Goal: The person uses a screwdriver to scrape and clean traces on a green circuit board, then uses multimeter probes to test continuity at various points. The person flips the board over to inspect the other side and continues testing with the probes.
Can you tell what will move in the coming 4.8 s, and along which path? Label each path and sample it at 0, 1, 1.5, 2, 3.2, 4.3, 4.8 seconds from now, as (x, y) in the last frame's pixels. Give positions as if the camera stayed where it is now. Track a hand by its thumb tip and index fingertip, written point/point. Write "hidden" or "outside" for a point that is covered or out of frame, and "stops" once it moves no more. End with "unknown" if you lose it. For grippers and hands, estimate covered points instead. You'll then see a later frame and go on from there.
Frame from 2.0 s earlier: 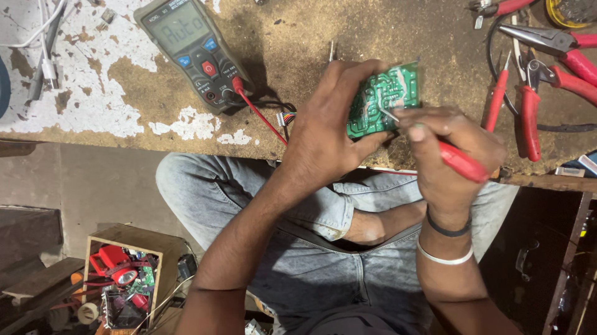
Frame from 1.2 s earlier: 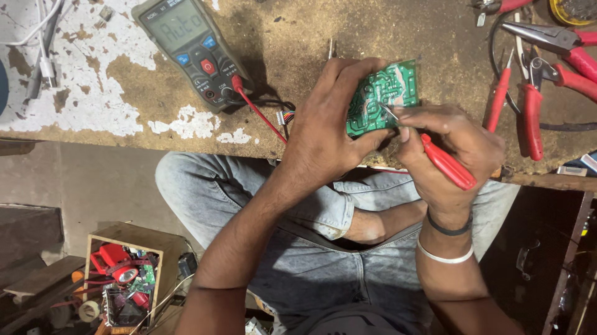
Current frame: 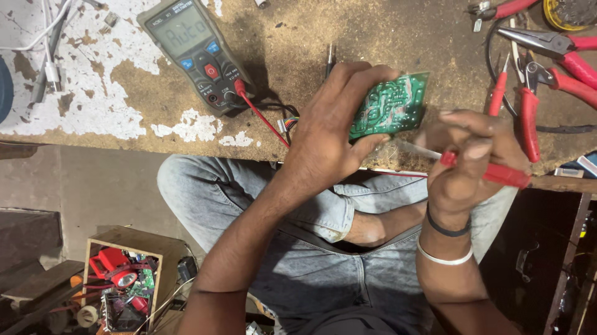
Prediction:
green circuit board: (390, 105) (389, 100) (378, 88) (379, 91) (384, 86) (374, 73) (370, 66)
red-handled screwdriver: (462, 163) (416, 157) (464, 162) (426, 153) (429, 149) (472, 154) (428, 116)
left hand: (391, 142)/(390, 72) (393, 139)/(384, 69) (393, 131)/(362, 47) (358, 93)/(359, 81) (367, 97)/(351, 80) (356, 100)/(348, 61) (349, 90)/(346, 56)
right hand: (472, 143)/(446, 122) (401, 143)/(388, 102) (433, 131)/(417, 124) (383, 133)/(390, 120) (386, 128)/(403, 108) (534, 131)/(443, 123) (434, 127)/(437, 102)

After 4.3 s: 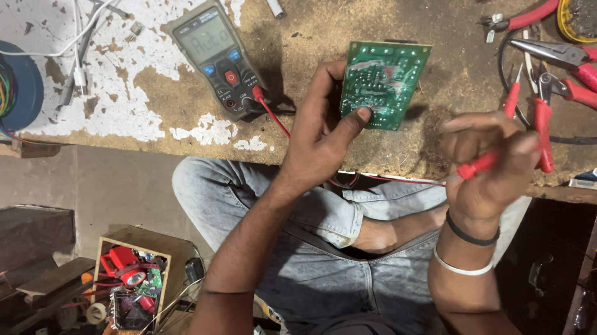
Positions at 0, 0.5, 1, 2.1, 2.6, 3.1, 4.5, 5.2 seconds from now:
green circuit board: (384, 85) (381, 79) (386, 78) (388, 86) (389, 92) stops
red-handled screwdriver: (480, 165) (437, 127) (433, 122) (438, 122) (435, 135) (437, 133) (423, 148) (420, 149)
left hand: (366, 111)/(360, 74) (360, 101)/(358, 68) (364, 100)/(359, 69) (370, 105)/(365, 84) (372, 104)/(365, 90) (374, 109)/(367, 93) (381, 120)/(363, 106) (380, 117)/(362, 106)
right hand: (541, 143)/(451, 134) (442, 138)/(445, 113) (422, 131)/(438, 113) (431, 132)/(446, 111) (431, 137)/(438, 125) (434, 135)/(444, 119) (417, 144)/(423, 131) (410, 145)/(420, 133)

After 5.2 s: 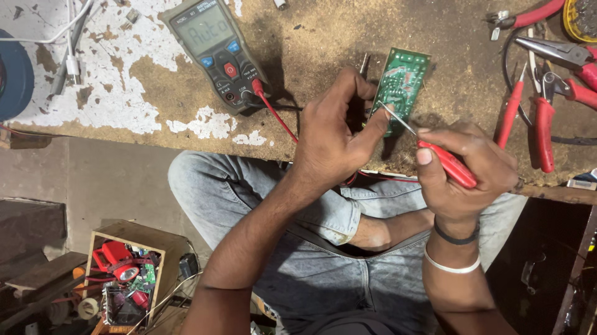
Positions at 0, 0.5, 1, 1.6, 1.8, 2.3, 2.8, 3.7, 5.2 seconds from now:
green circuit board: (399, 90) (402, 92) (402, 91) (411, 92) (418, 107) (415, 105) (417, 117) stops
red-handled screwdriver: (427, 146) (429, 146) (430, 146) (462, 134) (473, 138) (438, 149) (457, 148) (478, 160) (456, 163)
left hand: (387, 112)/(369, 100) (390, 110)/(368, 100) (387, 111)/(368, 102) (395, 114)/(387, 81) (396, 115)/(409, 83) (394, 121)/(408, 77) (390, 115)/(404, 85) (391, 124)/(400, 97) (388, 119)/(395, 69)
right hand: (418, 142)/(428, 129) (418, 141)/(430, 130) (422, 143)/(430, 132) (463, 141)/(479, 127) (466, 147)/(484, 129) (419, 148)/(432, 131) (423, 134)/(439, 128) (463, 140)/(446, 130) (430, 143)/(430, 137)

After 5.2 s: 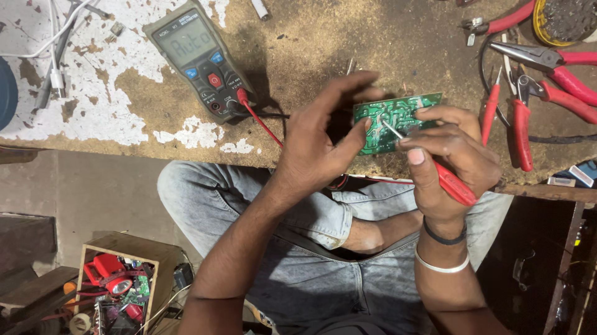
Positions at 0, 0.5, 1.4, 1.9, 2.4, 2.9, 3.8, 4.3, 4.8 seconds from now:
green circuit board: (396, 124) (399, 118) (400, 115) (393, 105) (397, 105) (399, 102) (390, 101) (395, 81) (395, 81)
red-handled screwdriver: (432, 163) (429, 164) (431, 167) (453, 87) (443, 94) stops
left hand: (368, 124)/(372, 75) (372, 129)/(369, 113) (367, 132)/(364, 121) (372, 120)/(374, 80) (373, 118)/(381, 83) (369, 107)/(369, 77) (330, 116)/(321, 91) (343, 122)/(343, 95) (344, 121)/(340, 77)
right hand: (406, 145)/(407, 140) (407, 160)/(410, 144) (408, 162)/(412, 150) (438, 123)/(501, 69) (414, 122)/(448, 77) (413, 131)/(456, 73) (377, 137)/(446, 66) (441, 129)/(470, 77) (427, 130)/(434, 110)

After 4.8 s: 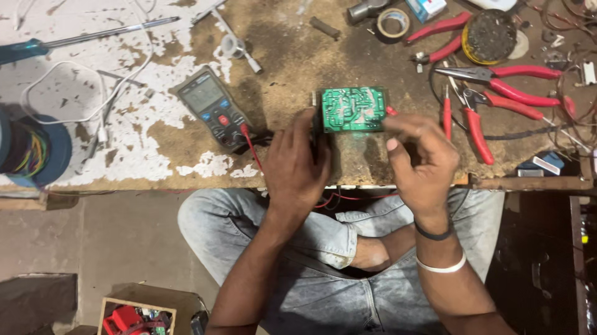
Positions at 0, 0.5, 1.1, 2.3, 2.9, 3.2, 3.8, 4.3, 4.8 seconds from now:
green circuit board: (354, 109) (354, 109) (354, 109) (356, 118) (355, 120) stops
red multimeter probe: (447, 118) (447, 118) (447, 126) (397, 138) (394, 144) (390, 136) stops
black multimeter probe: (316, 126) (303, 117) (314, 126) (300, 125) (297, 136) (289, 136) stops
left hand: (323, 142)/(312, 108) (303, 137)/(306, 117) (322, 137)/(318, 103) (309, 126)/(304, 105) (307, 132)/(313, 118) (297, 130)/(307, 117) stops
right hand: (389, 140)/(391, 124) (435, 130)/(458, 103) (456, 128)/(473, 101) (378, 131)/(366, 117) (382, 141)/(383, 122) (374, 132)/(386, 126) (373, 136)/(380, 128) (370, 139)/(379, 130) (375, 135)/(384, 127)

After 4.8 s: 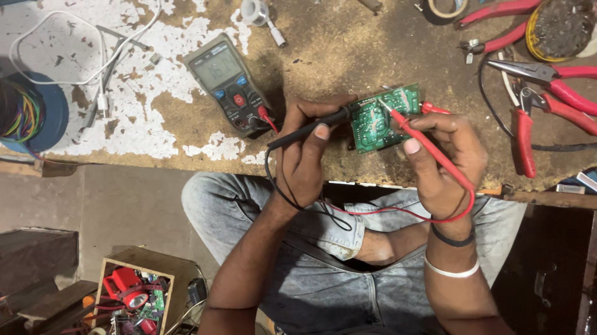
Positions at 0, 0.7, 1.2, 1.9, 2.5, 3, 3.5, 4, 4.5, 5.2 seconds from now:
red multimeter probe: (427, 144) (435, 162) (431, 163) (433, 164) (436, 164) (436, 166) (440, 170) (441, 169) (435, 167) (421, 154)
black multimeter probe: (312, 127) (306, 132) (300, 128) (308, 131) (309, 130) (322, 138) (354, 155) (314, 131) (297, 130) (307, 132)
left hand: (323, 123)/(333, 112) (318, 126)/(330, 124) (312, 117)/(328, 123) (323, 123)/(333, 120) (325, 122)/(333, 122) (345, 131)/(346, 125) (380, 158)/(370, 134) (345, 138)/(349, 128) (330, 125)/(331, 112) (337, 127)/(342, 111)
right hand: (409, 137)/(420, 128) (409, 146)/(403, 134) (404, 149)/(396, 135) (403, 149)/(397, 138) (406, 148)/(400, 135) (406, 152)/(399, 138) (404, 154)/(398, 139) (407, 153)/(401, 137) (403, 150)/(397, 136) (398, 143)/(407, 132)

